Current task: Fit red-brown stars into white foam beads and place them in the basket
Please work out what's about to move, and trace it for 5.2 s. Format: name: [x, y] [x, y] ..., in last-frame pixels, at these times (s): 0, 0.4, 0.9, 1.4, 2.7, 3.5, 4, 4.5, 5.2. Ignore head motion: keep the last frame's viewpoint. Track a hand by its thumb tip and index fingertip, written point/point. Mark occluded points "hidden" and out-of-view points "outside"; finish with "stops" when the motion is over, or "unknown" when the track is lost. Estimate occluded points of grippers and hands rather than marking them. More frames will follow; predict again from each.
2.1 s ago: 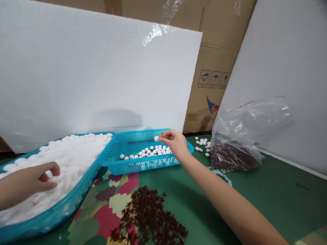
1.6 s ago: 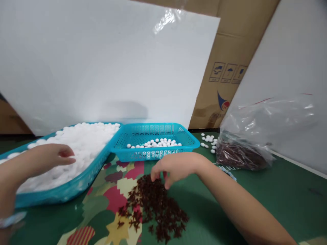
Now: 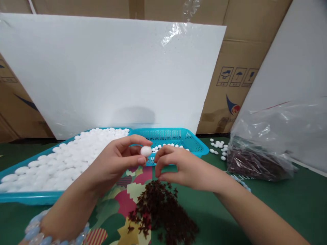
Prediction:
white foam bead: [146, 151] [153, 152] [155, 159] [156, 165] [162, 165] [151, 165] [172, 136] hidden hidden
left hand: [150, 156]/[151, 145] [152, 153]/[156, 145] [156, 162]/[159, 157] [159, 168]/[161, 168] [161, 170]/[162, 177] [153, 167]/[148, 130] [96, 148]/[83, 140] [82, 164]/[84, 168] [83, 165]/[85, 169]
right hand: [159, 177]/[156, 180] [163, 165]/[163, 171] [165, 170]/[170, 169] [165, 175]/[174, 175] [162, 162]/[179, 147] [158, 163]/[152, 170] [173, 140]/[175, 136] [176, 137]/[172, 134] [160, 220]/[155, 215]

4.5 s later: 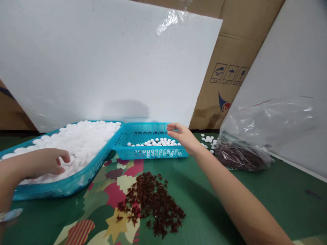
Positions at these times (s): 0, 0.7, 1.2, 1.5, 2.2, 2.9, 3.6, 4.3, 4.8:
white foam bead: hidden hidden [107, 137] [124, 142] [143, 161] [148, 160] stops
red-brown star: hidden hidden hidden hidden [153, 168] [157, 166] [158, 169] [160, 170] [158, 168]
left hand: [66, 158]/[69, 162] [68, 159]/[70, 163] [111, 136]/[111, 126] [124, 146]/[126, 141] [144, 173]/[147, 158] [152, 169]/[156, 156] [152, 163]/[158, 162] [152, 165]/[155, 162] [149, 160]/[155, 161]
right hand: [167, 132]/[164, 128] [149, 210]/[144, 206] [148, 201]/[144, 202] [152, 190]/[153, 189] [161, 170]/[162, 175] [161, 169]/[168, 174] [158, 170]/[164, 174] [160, 171]/[163, 174] [158, 167]/[164, 170]

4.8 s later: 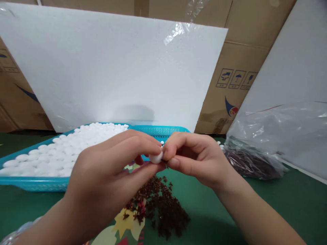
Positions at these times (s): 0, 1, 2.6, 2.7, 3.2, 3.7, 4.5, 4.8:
white foam bead: [156, 157] hidden [163, 154] [169, 149] [163, 148] hidden hidden hidden
left hand: [157, 157]/[163, 157] [154, 175]/[160, 175] [148, 177]/[169, 160] [158, 170]/[176, 154] [155, 157]/[172, 158] [77, 155]/[85, 157] [87, 149]/[83, 153] [111, 143]/[113, 138]
right hand: [165, 163]/[171, 165] [163, 166]/[178, 174] [160, 156]/[165, 154] [165, 151]/[166, 150] [164, 152]/[159, 156] [172, 136]/[170, 135] [154, 194]/[154, 196] [159, 188]/[157, 190]

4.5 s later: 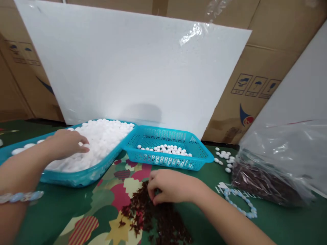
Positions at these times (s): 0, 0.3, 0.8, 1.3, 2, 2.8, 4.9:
white foam bead: hidden [112, 140] [133, 149] [147, 157] [156, 162] [159, 172] [164, 160]
left hand: [91, 144]/[87, 148] [115, 142]/[117, 136] [133, 155]/[137, 149] [147, 164]/[155, 148] [156, 169]/[158, 158] [162, 186]/[165, 167] [163, 162]/[168, 160]
right hand: [154, 203]/[154, 205] [161, 198]/[159, 200] [159, 205]/[153, 205] [171, 179]/[173, 178] unknown

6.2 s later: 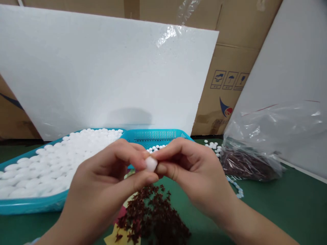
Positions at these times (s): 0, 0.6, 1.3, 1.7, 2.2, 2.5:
white foam bead: [151, 164] [145, 150] [149, 171] [147, 169] [153, 179] [158, 188]
red-brown star: [156, 169] [141, 157] [144, 177] hidden hidden hidden
left hand: [151, 177]/[144, 178] [138, 154]/[139, 144] [146, 177]/[149, 161] [143, 173]/[142, 162] [154, 181]/[144, 182] [163, 184]/[149, 180]
right hand: [152, 165]/[154, 168] [151, 153]/[149, 153] [149, 179]/[158, 175] [148, 174]/[140, 165] [154, 176]/[151, 190] [160, 176]/[163, 205]

